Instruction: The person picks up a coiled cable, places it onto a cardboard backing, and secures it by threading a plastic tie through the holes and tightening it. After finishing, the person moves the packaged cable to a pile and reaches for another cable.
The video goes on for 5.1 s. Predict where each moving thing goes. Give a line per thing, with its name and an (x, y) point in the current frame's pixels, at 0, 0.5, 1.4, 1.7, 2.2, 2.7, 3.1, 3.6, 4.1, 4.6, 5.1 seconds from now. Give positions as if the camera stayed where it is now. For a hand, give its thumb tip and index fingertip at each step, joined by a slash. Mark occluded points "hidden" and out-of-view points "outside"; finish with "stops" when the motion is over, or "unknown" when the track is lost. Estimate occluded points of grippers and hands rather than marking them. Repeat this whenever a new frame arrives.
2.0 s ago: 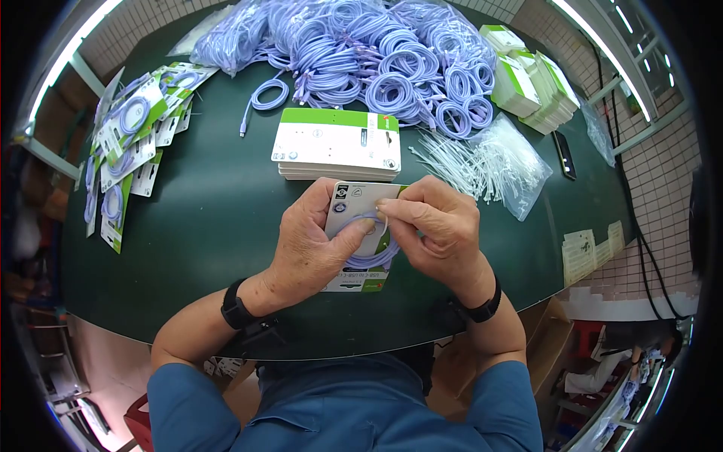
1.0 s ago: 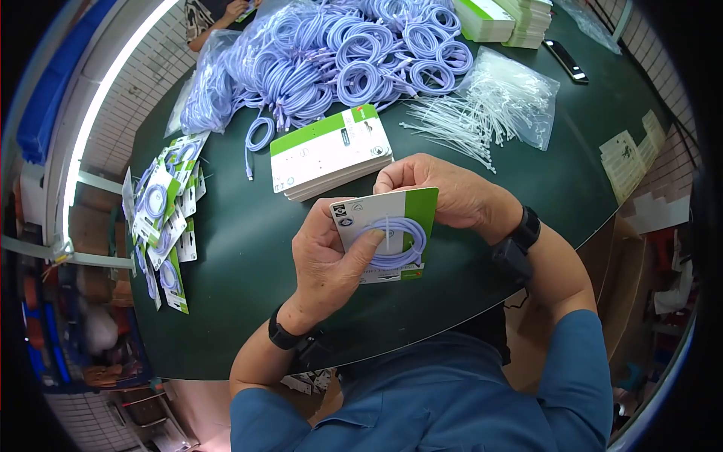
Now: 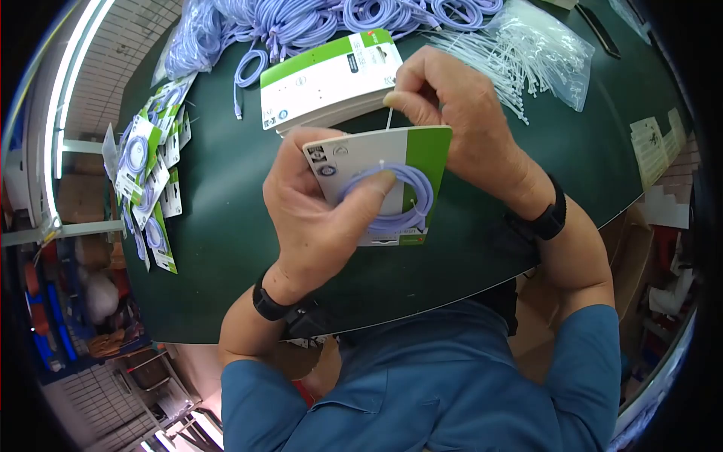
green and white card with coiled purple cable: (382, 190) (348, 156) (365, 135) (370, 131) (371, 131) (372, 105) (367, 117) (297, 154) (113, 185) (123, 196) (128, 176)
white plastic zip tie: (387, 127) (330, 118) (347, 98) (348, 88) (356, 89) (367, 53) (369, 70) hidden hidden hidden hidden
left hand: (386, 181)/(351, 138) (328, 124)/(304, 99) (369, 183)/(369, 173) (368, 176)/(373, 160) (349, 168)/(372, 154) (343, 131)/(318, 89) (349, 145)/(352, 114) (280, 177)/(287, 156) (108, 200)/(109, 198) (135, 189)/(115, 198) (158, 154)/(126, 160)
right hand: (391, 95)/(411, 91) (360, 143)/(350, 115) (384, 113)/(380, 106) (381, 102)/(377, 100) (387, 104)/(382, 105) (401, 86)/(388, 71) (388, 112)/(385, 87) (390, 126)/(372, 104) (380, 153)/(370, 145) (379, 170)/(375, 171) (379, 176)/(376, 175)

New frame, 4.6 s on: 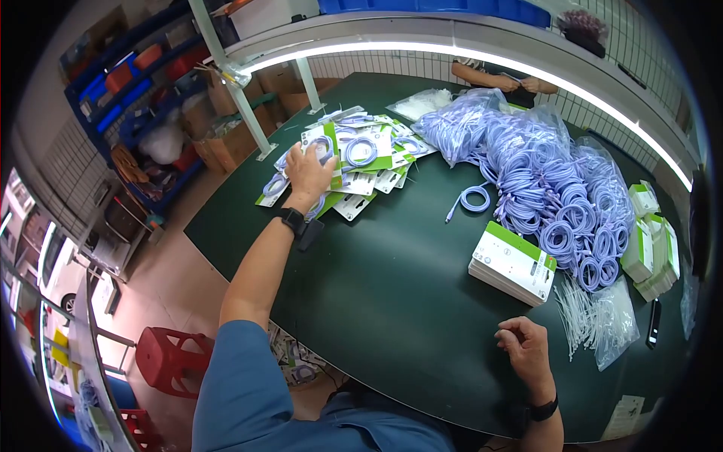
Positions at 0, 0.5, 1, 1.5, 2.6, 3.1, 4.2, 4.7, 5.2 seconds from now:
green and white card with coiled purple cable: (320, 151) (339, 148) hidden hidden hidden hidden hidden hidden hidden
coiled purple cable: (474, 200) (474, 200) (474, 200) (474, 200) (474, 200) (467, 203) (543, 292) (543, 277) (541, 306)
left hand: (334, 162)/(312, 143) (375, 168)/(349, 138) (321, 177)/(294, 163) (330, 182)/(309, 158) (395, 225)/(394, 207) (470, 221)/(466, 210) (548, 262)/(542, 271) (541, 258)/(546, 253) (549, 295)/(547, 279)
right hand: (503, 331)/(501, 330) (499, 333)/(498, 332) (497, 335)/(497, 333) (501, 335)/(502, 330) (486, 336)/(488, 332) (489, 337)/(491, 333) (557, 296)/(551, 275) (545, 310)/(547, 286) (543, 315)/(553, 302)

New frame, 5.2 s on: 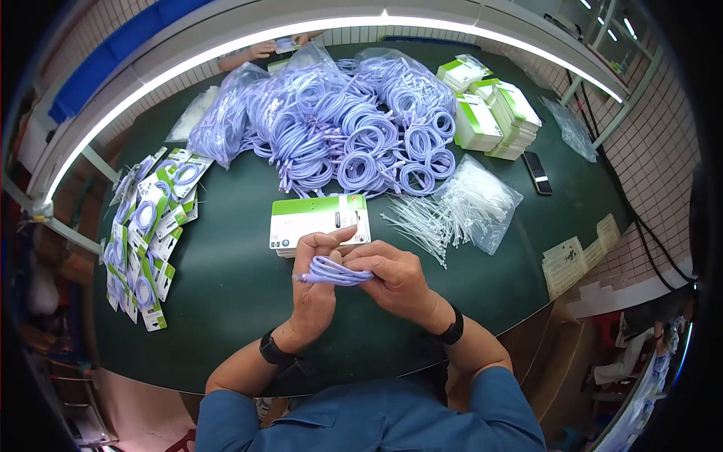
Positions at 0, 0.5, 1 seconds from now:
coiled purple cable: (338, 271) (347, 249) (334, 250)
left hand: (341, 256)/(334, 240) (332, 236)/(345, 235) (311, 244)/(332, 244)
right hand: (354, 272)/(349, 260) (373, 253)/(358, 246) (367, 246)/(347, 246)

